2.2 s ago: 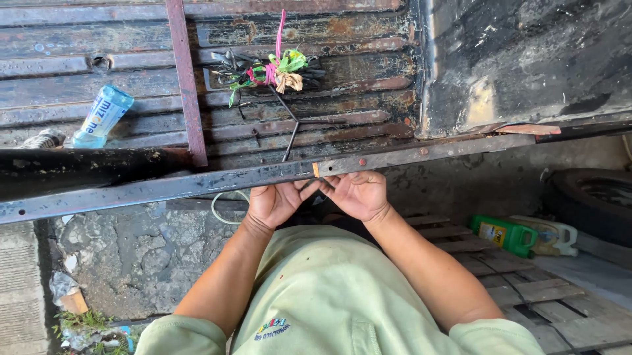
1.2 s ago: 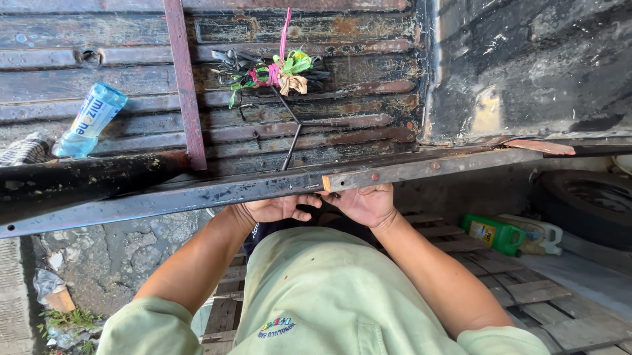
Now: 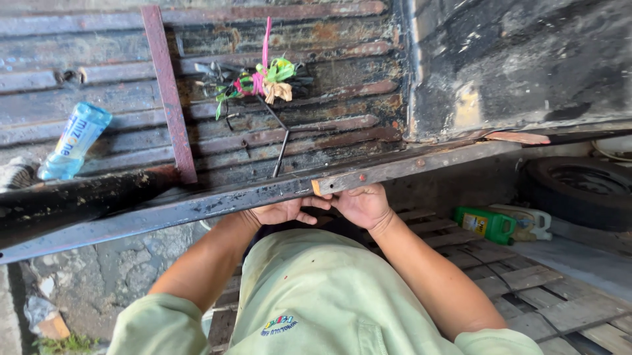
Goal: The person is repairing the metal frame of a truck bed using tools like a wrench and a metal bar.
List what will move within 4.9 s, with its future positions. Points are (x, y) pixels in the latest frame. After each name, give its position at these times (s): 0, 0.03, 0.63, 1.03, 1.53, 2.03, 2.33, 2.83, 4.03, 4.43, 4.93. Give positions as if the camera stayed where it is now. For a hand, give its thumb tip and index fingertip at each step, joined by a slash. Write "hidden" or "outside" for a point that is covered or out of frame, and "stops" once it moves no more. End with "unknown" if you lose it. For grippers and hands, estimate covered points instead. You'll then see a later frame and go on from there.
Y-shaped metal socket wrench: (287, 130) (287, 130) (287, 130) (287, 130) (287, 130) (287, 130) (287, 130) (287, 130) (274, 145) (280, 142) (395, 75)
left hand: (293, 178)/(325, 185) (295, 179)/(327, 185) (348, 179)/(388, 195) (353, 179)/(397, 193) (340, 169)/(381, 185) (309, 187)/(351, 192) (293, 189)/(332, 187) (287, 192)/(329, 189) (299, 185)/(335, 186) (289, 184)/(334, 187) (305, 186)/(347, 189)
right hand: (356, 191)/(335, 178) (356, 190)/(336, 179) (401, 200)/(391, 186) (407, 202)/(399, 191) (404, 212)/(394, 199) (396, 234)/(388, 223) (394, 231)/(386, 220) (395, 240)/(384, 234) (289, 146)/(282, 144) (290, 145)/(290, 142) (404, 72)/(389, 78)

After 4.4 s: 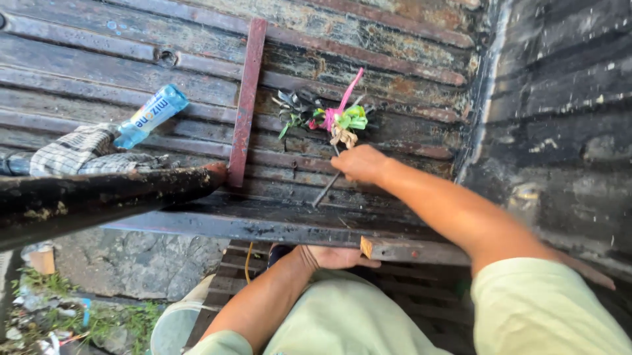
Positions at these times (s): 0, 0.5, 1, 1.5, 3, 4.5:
Y-shaped metal socket wrench: (341, 169) (486, 133) (599, 200) (533, 225) (480, 252) (626, 200)
left hand: (343, 210)/(385, 221) (359, 216)/(397, 226) (351, 218)/(390, 223) (340, 198)/(380, 201) (324, 196)/(383, 202) (338, 199)/(386, 208)
right hand: (343, 172)/(343, 169) (492, 130)/(473, 132) (585, 176)/(576, 188) (493, 228)/(486, 217) (459, 254)/(464, 235) (615, 168)/(559, 175)

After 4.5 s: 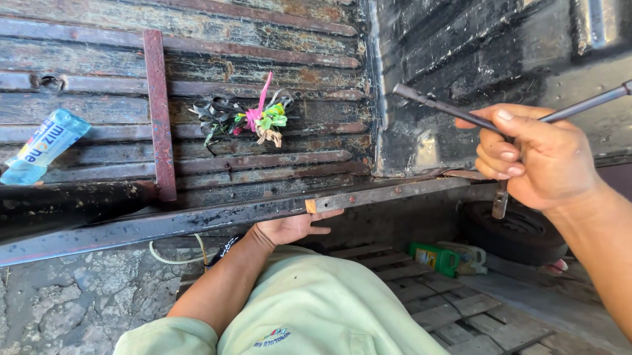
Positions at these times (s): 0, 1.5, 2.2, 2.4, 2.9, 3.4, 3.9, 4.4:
Y-shaped metal socket wrench: (513, 133) (434, 193) (424, 198) (428, 199) (434, 210) (434, 240) (446, 238) (441, 230)
left hand: (285, 180)/(331, 184) (287, 174)/(331, 176) (289, 175)/(330, 179) (288, 173)/(334, 180) (291, 169)/(333, 187) (277, 164)/(329, 180) (262, 166)/(323, 177) (288, 172)/(327, 182)
right hand: (503, 112)/(467, 124) (401, 202)/(402, 201) (390, 204)/(390, 215) (392, 210)/(392, 224) (395, 212)/(395, 211) (399, 236)/(390, 220) (436, 230)/(399, 210) (426, 236)/(410, 212)

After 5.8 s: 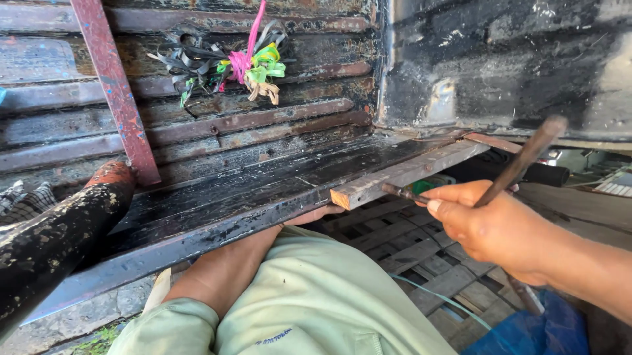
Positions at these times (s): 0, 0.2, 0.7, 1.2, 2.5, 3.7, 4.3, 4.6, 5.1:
Y-shaped metal socket wrench: (480, 205) (473, 221) (474, 222) (466, 248) (462, 224) (492, 202) (476, 190) (474, 187) (477, 210)
left hand: (273, 136)/(333, 135) (281, 132)/(342, 140) (281, 137)/(337, 141) (267, 141)/(324, 144) (295, 155)/(342, 164) (302, 164)/(344, 172) (291, 152)/(344, 159) (295, 155)/(344, 160) (311, 163)/(343, 162)
right hand: (433, 209)/(421, 214) (423, 218)/(418, 210) (425, 219)/(416, 206) (438, 235)/(421, 222) (416, 216)/(436, 213) (448, 205)/(443, 189) (428, 193)/(423, 206) (428, 190)/(423, 197) (423, 206)/(421, 220)

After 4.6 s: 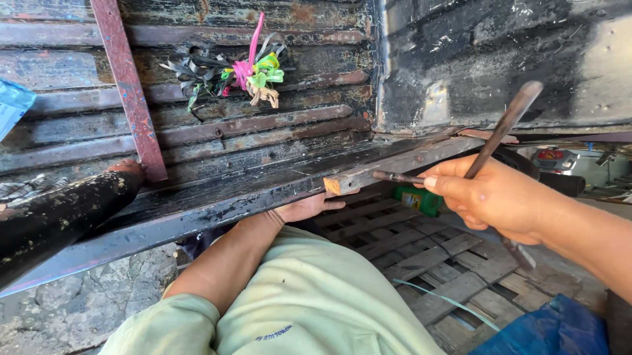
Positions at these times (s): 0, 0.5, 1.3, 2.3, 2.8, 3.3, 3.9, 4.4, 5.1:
Y-shaped metal socket wrench: (467, 179) (470, 200) (465, 224) (464, 233) (466, 244) (467, 216) (465, 201) (456, 233) (464, 192)
left hand: (299, 153)/(344, 160) (314, 162)/(343, 162) (303, 158)/(341, 158) (271, 140)/(328, 143) (279, 140)/(328, 142) (280, 139)/(332, 141) (276, 142)/(334, 148) (280, 145)/(332, 150) (280, 158)/(327, 159)
right hand: (426, 183)/(420, 191) (421, 198)/(419, 212) (419, 218)/(413, 209) (419, 227)/(409, 220) (464, 235)/(423, 205) (427, 215)/(419, 206) (419, 203)/(419, 217) (450, 225)/(416, 194) (434, 193)/(420, 190)

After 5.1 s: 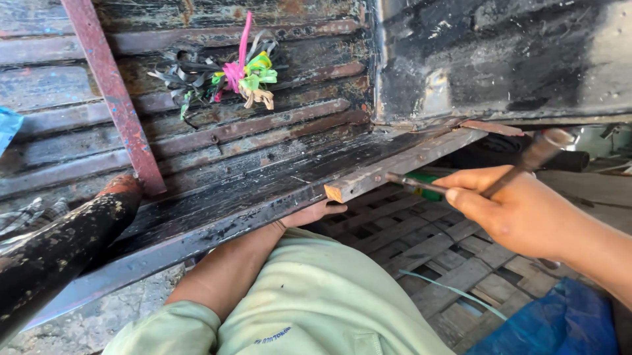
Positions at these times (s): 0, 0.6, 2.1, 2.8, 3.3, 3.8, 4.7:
Y-shaped metal socket wrench: (484, 195) (474, 185) (490, 219) (507, 182) (505, 190) (487, 185) (451, 175)
left hand: (288, 157)/(336, 158) (295, 157)/(339, 159) (344, 178)/(380, 184) (350, 162)/(417, 175) (380, 167)/(422, 171) (389, 133)/(435, 158) (316, 176)/(358, 171)
right hand: (451, 196)/(435, 192) (440, 184)/(434, 195) (476, 186)/(577, 146) (454, 186)/(471, 175) (463, 185)/(470, 168) (475, 140)/(484, 121) (390, 183)/(389, 162)

